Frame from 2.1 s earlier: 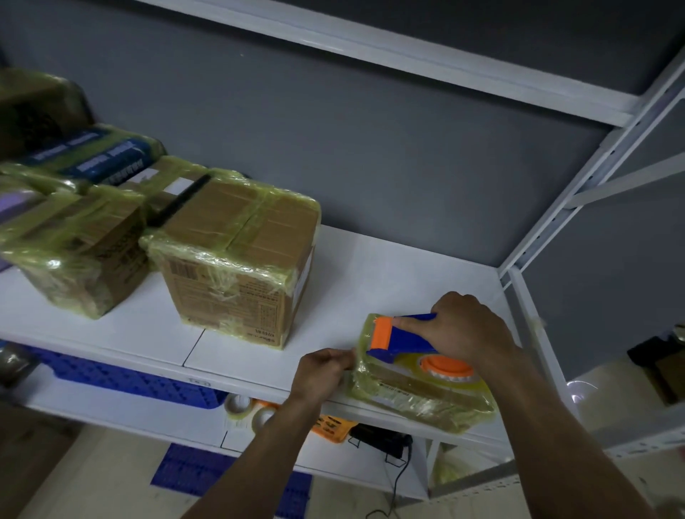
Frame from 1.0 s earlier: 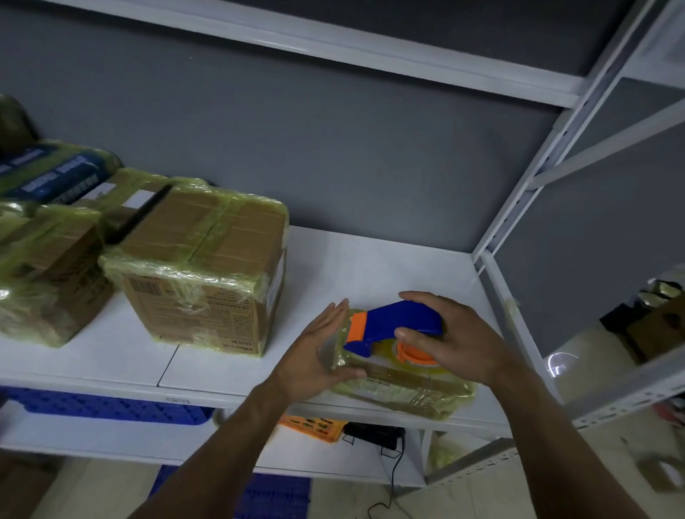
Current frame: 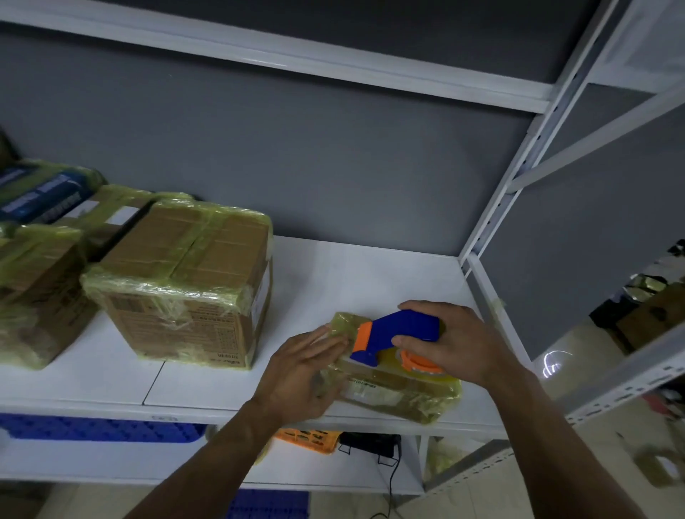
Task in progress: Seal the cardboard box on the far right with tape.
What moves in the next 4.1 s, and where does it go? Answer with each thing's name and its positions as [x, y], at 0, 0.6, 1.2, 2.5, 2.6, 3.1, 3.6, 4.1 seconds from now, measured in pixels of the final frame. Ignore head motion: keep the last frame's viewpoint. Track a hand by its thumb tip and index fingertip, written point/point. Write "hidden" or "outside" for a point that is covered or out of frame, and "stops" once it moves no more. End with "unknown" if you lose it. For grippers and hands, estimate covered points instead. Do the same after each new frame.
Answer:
small taped cardboard box: [387, 385] [373, 369] [374, 366] [375, 361] [375, 361] [371, 353] [369, 349] [371, 340]
blue and orange tape dispenser: [401, 337] [392, 328] [403, 331] [414, 335] [412, 335] [428, 338] [422, 341] [440, 348]
left hand: [351, 379]/[347, 336] [339, 364]/[336, 312] [341, 356]/[343, 302] [361, 380]/[363, 309] [368, 391]/[368, 314] [367, 375]/[365, 310] [383, 387]/[375, 316] [378, 374]/[375, 308]
right hand: [398, 339]/[398, 307] [387, 320]/[389, 292] [394, 322]/[395, 298] [404, 319]/[407, 301] [408, 316]/[409, 299] [423, 322]/[425, 302] [414, 324]/[416, 303] [428, 334]/[434, 319]

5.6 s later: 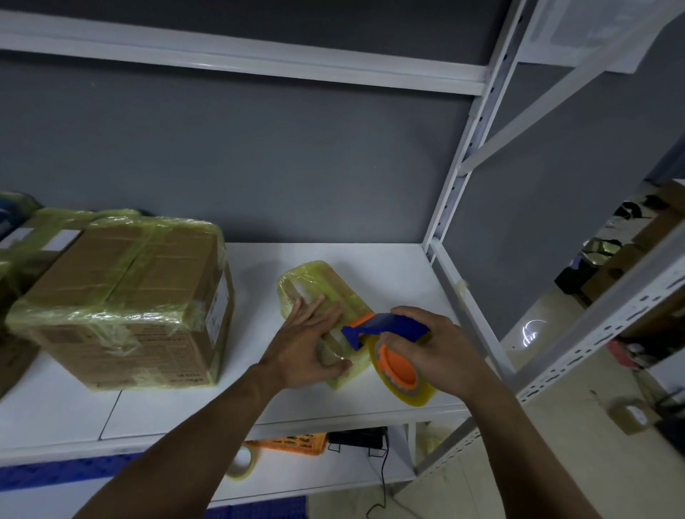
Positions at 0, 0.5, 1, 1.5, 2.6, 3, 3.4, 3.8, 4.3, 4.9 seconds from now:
small taped cardboard box: [325, 316] [327, 308] [332, 309] [329, 304] [330, 303] [330, 301] [329, 301] [329, 302] [317, 307] [306, 315]
blue and orange tape dispenser: [392, 342] [391, 342] [406, 362] [400, 365] [399, 391] [389, 380] [387, 370] [384, 365] [394, 387] [399, 371]
left hand: [352, 365]/[342, 303] [358, 358]/[348, 311] [357, 354]/[355, 307] [355, 351]/[361, 311] [372, 344]/[357, 310] [369, 334]/[360, 311] [354, 324]/[359, 309] [355, 326]/[360, 309] [362, 342]/[349, 310] [304, 362]/[320, 333]
right hand: [383, 334]/[386, 314] [381, 339]/[385, 318] [398, 363]/[404, 342] [383, 358]/[390, 326] [383, 387]/[385, 371] [377, 378]/[376, 368] [373, 371]/[375, 364] [365, 370]/[372, 366] [380, 385]/[385, 385] [387, 374]/[398, 392]

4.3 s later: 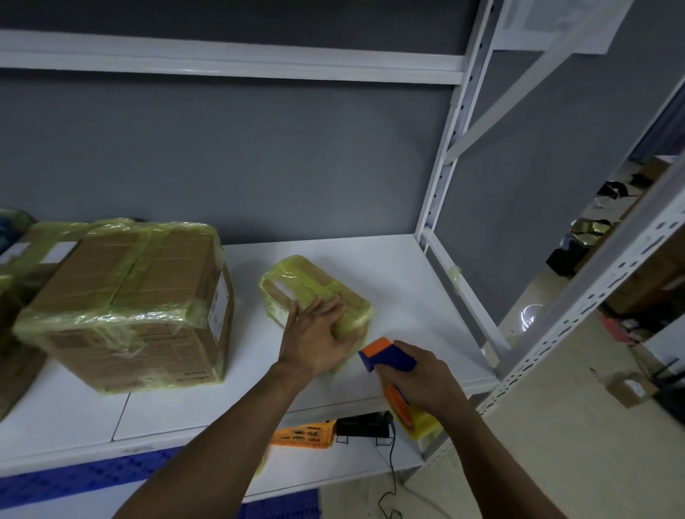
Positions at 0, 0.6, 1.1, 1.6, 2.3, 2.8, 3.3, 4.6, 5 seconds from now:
blue and orange tape dispenser: [394, 369] [398, 355] [382, 353] [364, 362] [353, 367] [348, 372] [359, 353] [341, 340] [340, 342]
left hand: [361, 329]/[346, 300] [306, 352]/[320, 324] [335, 316]/[341, 317] [319, 333]/[326, 331] [289, 356]/[303, 346] [269, 354]/[274, 350] [259, 344]/[262, 342] [288, 347]/[286, 328] [298, 352]/[303, 326]
right hand: [380, 368]/[386, 368] [387, 358]/[399, 374] [375, 379]/[391, 372] [363, 395]/[369, 362] [347, 355]/[358, 377] [339, 363]/[349, 375] [354, 365]/[374, 359] [326, 344]/[357, 324] [329, 345]/[359, 328]

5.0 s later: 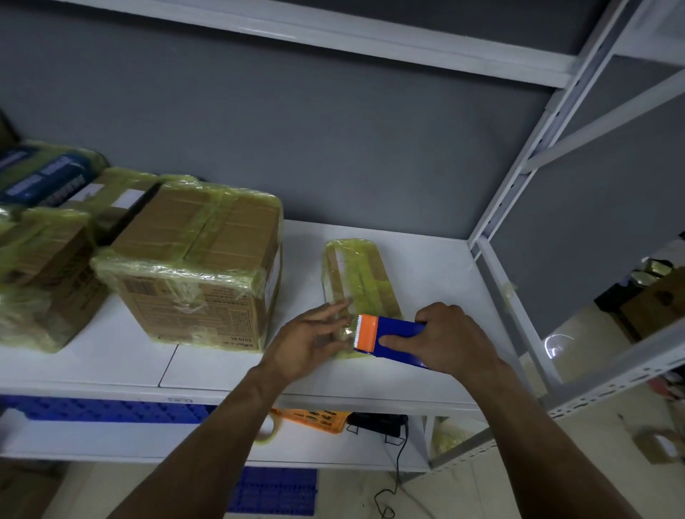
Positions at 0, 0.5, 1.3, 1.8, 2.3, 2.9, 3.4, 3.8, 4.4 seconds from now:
blue and orange tape dispenser: [393, 339] [405, 345] [416, 338] [423, 350] [421, 346] [420, 353] [409, 358] [410, 358] [417, 359]
left hand: [347, 341]/[354, 315] [347, 336]/[352, 316] [364, 337]/[361, 326] [354, 327]/[355, 319] [369, 343]/[373, 324] [353, 336]/[363, 323] [336, 352]/[364, 331] [356, 343]/[359, 336] [359, 348]/[368, 332]
right hand: [382, 341]/[413, 329] [395, 344]/[424, 332] [402, 338]/[434, 326] [411, 348]/[442, 336] [409, 345]/[441, 338] [411, 354]/[442, 352] [397, 360]/[430, 354] [400, 360]/[431, 360] [406, 357]/[439, 360]

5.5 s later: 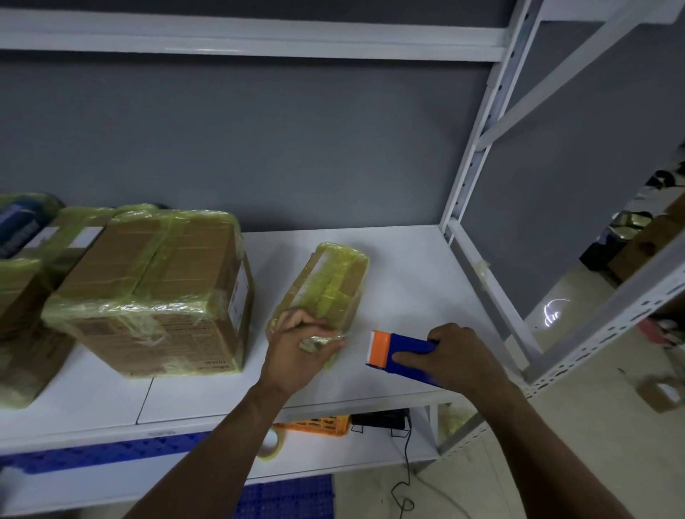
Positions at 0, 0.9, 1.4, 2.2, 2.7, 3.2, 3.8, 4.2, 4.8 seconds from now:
small taped cardboard box: [322, 297] [324, 293] [324, 295] [333, 323] [324, 305] [358, 292] stops
blue and orange tape dispenser: [405, 356] [366, 349] [370, 347] [442, 332] [448, 329] [451, 336] [430, 347] stops
left hand: [344, 342]/[336, 332] [342, 338]/[328, 314] [344, 338]/[328, 313] [333, 363]/[323, 322] [342, 321]/[346, 286] [367, 332]/[378, 302] [403, 307]/[401, 309] [396, 313]/[396, 316] [354, 292]/[361, 296]
right hand: [394, 356]/[430, 358] [356, 346]/[386, 348] [361, 349]/[390, 351] [441, 327]/[460, 363] [449, 322]/[455, 355] [452, 327]/[459, 357] [427, 349]/[438, 358] [426, 356]/[433, 360] [424, 353]/[434, 355]

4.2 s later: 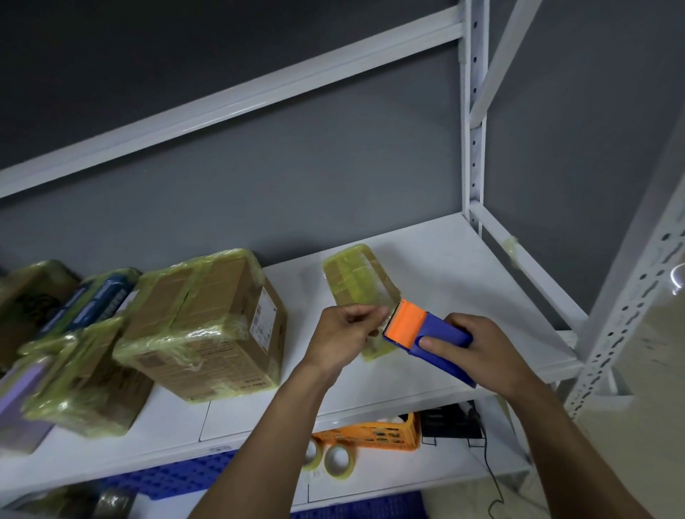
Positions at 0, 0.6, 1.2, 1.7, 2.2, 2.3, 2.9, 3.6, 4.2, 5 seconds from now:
blue and orange tape dispenser: [428, 338] [429, 338] [388, 321] [381, 317] [385, 319] [386, 317] [389, 319] [416, 299] [412, 302] [419, 307]
left hand: [387, 305]/[389, 309] [349, 294]/[353, 296] [322, 326]/[317, 323] [335, 329]/[333, 326] [348, 330]/[344, 322] [354, 336]/[356, 324] [361, 334]/[354, 313] [373, 332]/[365, 312] [381, 326]/[376, 314] [366, 330]/[369, 309]
right hand: [422, 342]/[441, 347] [419, 340]/[440, 342] [375, 321]/[418, 313] [365, 326]/[402, 293] [370, 327]/[402, 290] [372, 325]/[405, 291] [376, 324]/[413, 301] [402, 306]/[441, 282] [400, 308]/[437, 288] [403, 315]/[438, 293]

